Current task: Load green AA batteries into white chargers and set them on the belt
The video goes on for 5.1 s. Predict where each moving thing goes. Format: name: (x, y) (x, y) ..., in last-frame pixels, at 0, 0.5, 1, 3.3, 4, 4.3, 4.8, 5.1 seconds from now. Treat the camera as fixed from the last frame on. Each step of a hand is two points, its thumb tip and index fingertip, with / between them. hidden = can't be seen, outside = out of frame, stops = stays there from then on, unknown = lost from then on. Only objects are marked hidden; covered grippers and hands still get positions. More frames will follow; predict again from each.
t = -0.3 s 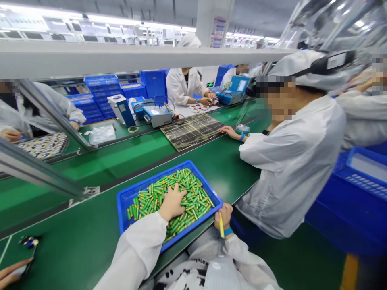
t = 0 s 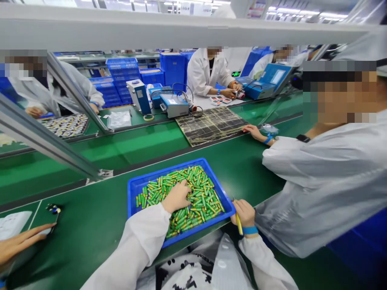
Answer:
yellow screwdriver: (239, 223) (230, 161) (221, 154) hidden (216, 154) stops
left hand: (188, 203)/(190, 195) (181, 198)/(187, 193) (188, 187)/(186, 184) (199, 208)/(196, 188) (191, 199)/(194, 197) (188, 198)/(192, 196) (180, 186)/(182, 185) (200, 199)/(200, 182)
right hand: (233, 208)/(230, 207) (221, 152)/(217, 156) (211, 148)/(210, 152) (204, 150)/(204, 152) (203, 150)/(203, 151) (204, 151)/(205, 146) stops

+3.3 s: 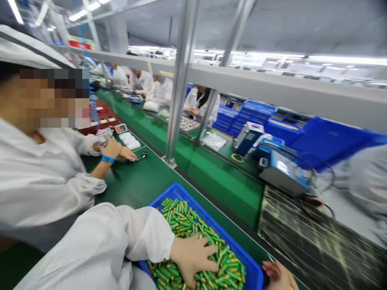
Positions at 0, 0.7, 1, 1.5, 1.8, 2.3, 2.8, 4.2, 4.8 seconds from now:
left hand: outside/(215, 270) (197, 268)/(203, 273) (196, 260)/(202, 267) (203, 240)/(205, 242) (206, 288)/(227, 278) outside outside outside (212, 270)/(222, 265)
right hand: (276, 259)/(273, 260) (274, 256)/(275, 258) (275, 259)/(284, 257) (274, 257)/(278, 254) (274, 256)/(282, 254) (277, 254)/(272, 261) (280, 258)/(273, 262) (285, 268)/(281, 276) outside

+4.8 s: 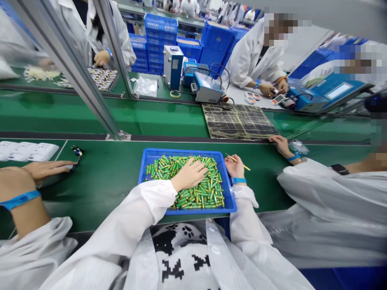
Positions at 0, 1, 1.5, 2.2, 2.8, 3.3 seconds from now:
yellow screwdriver: (242, 164) (196, 152) (191, 157) (192, 157) (191, 147) (190, 148)
blue tray of green batteries: (185, 180) (185, 181) (184, 182) (183, 183) (181, 173) (181, 174)
left hand: (204, 177)/(207, 170) (185, 152)/(183, 150) (181, 152)/(180, 151) (180, 151)/(179, 152) (178, 145)/(177, 145) (177, 147)/(178, 143)
right hand: (234, 154)/(235, 157) (188, 146)/(188, 148) (183, 152)/(186, 152) (184, 151)/(187, 152) (182, 145)/(185, 144) (183, 146)/(184, 144)

